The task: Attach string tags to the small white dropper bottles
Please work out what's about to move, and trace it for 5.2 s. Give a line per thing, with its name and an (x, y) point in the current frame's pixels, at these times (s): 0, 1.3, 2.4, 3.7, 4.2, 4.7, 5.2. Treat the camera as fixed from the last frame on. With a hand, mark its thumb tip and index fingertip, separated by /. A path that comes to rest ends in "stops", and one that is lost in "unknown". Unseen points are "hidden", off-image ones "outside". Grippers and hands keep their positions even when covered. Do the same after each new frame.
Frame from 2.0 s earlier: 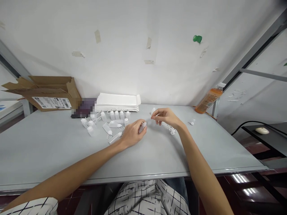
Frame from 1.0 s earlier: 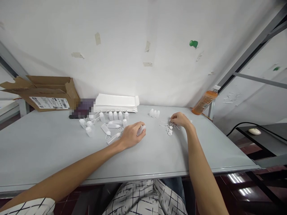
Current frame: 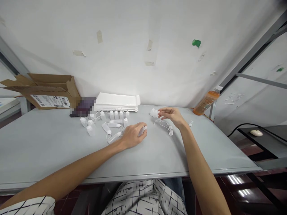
small white dropper bottle: (142, 130) (142, 127) (140, 127) (136, 128) (137, 126) (137, 127) (138, 125)
thin white string tag: (158, 119) (148, 123) (145, 123) (141, 124) (144, 121) (144, 121) (144, 118)
left hand: (145, 130)/(145, 129) (145, 128)/(145, 126) (141, 126)/(143, 126) (139, 123)/(140, 127) (143, 122)/(143, 126) (142, 123)/(141, 127) (140, 121)/(142, 123)
right hand: (159, 114)/(158, 112) (149, 124)/(147, 123) (145, 125)/(143, 123) (139, 125)/(139, 126) (145, 120)/(145, 121) (145, 119)/(146, 122) (145, 118)/(144, 116)

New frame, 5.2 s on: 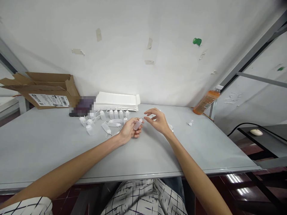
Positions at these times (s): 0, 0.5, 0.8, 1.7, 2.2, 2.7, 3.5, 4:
left hand: (140, 120)/(142, 123) (147, 121)/(143, 121) (146, 124)/(140, 121) (138, 124)/(135, 123) (141, 126)/(140, 118) (143, 123)/(142, 117) (143, 122)/(142, 117) (144, 124)/(142, 119)
right hand: (145, 117)/(144, 115) (145, 119)/(143, 120) (146, 120)/(144, 122) (142, 123)/(141, 124) (146, 121)/(145, 122) (147, 118)/(144, 120) (146, 118)/(143, 121) (144, 120)/(142, 122)

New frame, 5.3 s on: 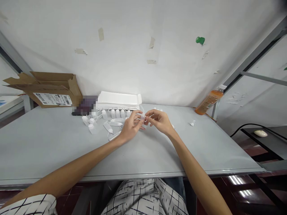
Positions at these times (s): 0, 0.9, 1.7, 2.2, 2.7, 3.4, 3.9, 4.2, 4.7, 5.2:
small white dropper bottle: (141, 119) (138, 121) (137, 123) (138, 124) (137, 124) (139, 122) (140, 125) (140, 126) (141, 127) (140, 120)
left hand: (146, 120)/(143, 113) (143, 115)/(141, 117) (142, 118)/(140, 121) (145, 118)/(142, 123) (142, 118)/(141, 123) (143, 120)/(142, 124) (141, 126)/(139, 129) (141, 128)/(140, 130) (141, 129)/(140, 130) (141, 118)/(143, 123)
right hand: (145, 117)/(146, 117) (145, 118)/(142, 118) (144, 121)/(143, 122) (145, 121)/(143, 122) (145, 121)/(143, 123) (143, 121)/(142, 123) (142, 124)/(145, 125) (141, 125)/(145, 126) (141, 125)/(145, 126) (144, 119)/(144, 119)

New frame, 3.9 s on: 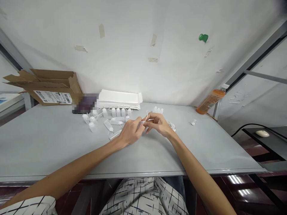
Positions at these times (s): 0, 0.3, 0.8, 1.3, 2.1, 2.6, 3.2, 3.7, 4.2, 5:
small white dropper bottle: (141, 124) (141, 125) (141, 126) (141, 119) (141, 119) (142, 121) (143, 117) (143, 119) (144, 122) (143, 125)
thin white string tag: (146, 117) (145, 118) (143, 117) (145, 119) (147, 118) (148, 119) (152, 116) (151, 118) (152, 117) (153, 121)
left hand: (142, 124)/(139, 128) (142, 127)/(140, 129) (142, 128)/(141, 128) (142, 117)/(144, 122) (146, 120)/(145, 119) (144, 122)/(147, 121) (147, 119)/(147, 116) (146, 121)/(148, 117) (148, 123)/(149, 120) (149, 123)/(146, 126)
right hand: (142, 123)/(146, 124) (142, 123)/(146, 125) (142, 124)/(146, 125) (145, 117)/(145, 118) (147, 119)/(148, 119) (147, 119)/(149, 120) (149, 118)/(150, 116) (147, 119)/(149, 119) (150, 118)/(149, 118) (176, 124)/(175, 125)

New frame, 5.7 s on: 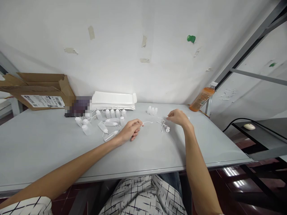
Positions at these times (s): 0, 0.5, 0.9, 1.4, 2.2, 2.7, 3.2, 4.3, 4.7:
thin white string tag: (148, 122) (145, 122) (145, 119) (144, 119) hidden hidden hidden (143, 118) (143, 118)
white dropper cap: (167, 118) (151, 121) (141, 120) (140, 121) (141, 123) (140, 123) (140, 124) (140, 121) (142, 123)
right hand: (168, 119)/(168, 119) (153, 123)/(151, 120) (142, 121)/(143, 119) (140, 123)/(141, 122) (142, 122)/(141, 124) (142, 122)/(141, 124) (140, 124)/(140, 125) (139, 119)/(141, 124) (140, 117)/(147, 127)

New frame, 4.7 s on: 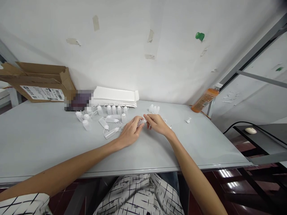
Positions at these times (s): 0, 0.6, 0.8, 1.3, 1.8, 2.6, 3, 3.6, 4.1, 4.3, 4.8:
right hand: (142, 115)/(149, 125) (142, 118)/(150, 126) (143, 121)/(147, 124) (143, 117)/(150, 125) (145, 118)/(147, 122) (145, 118)/(150, 124) (145, 118)/(149, 123) (145, 117)/(152, 124) (144, 118)/(152, 125) (146, 113)/(150, 123) (152, 109)/(150, 113)

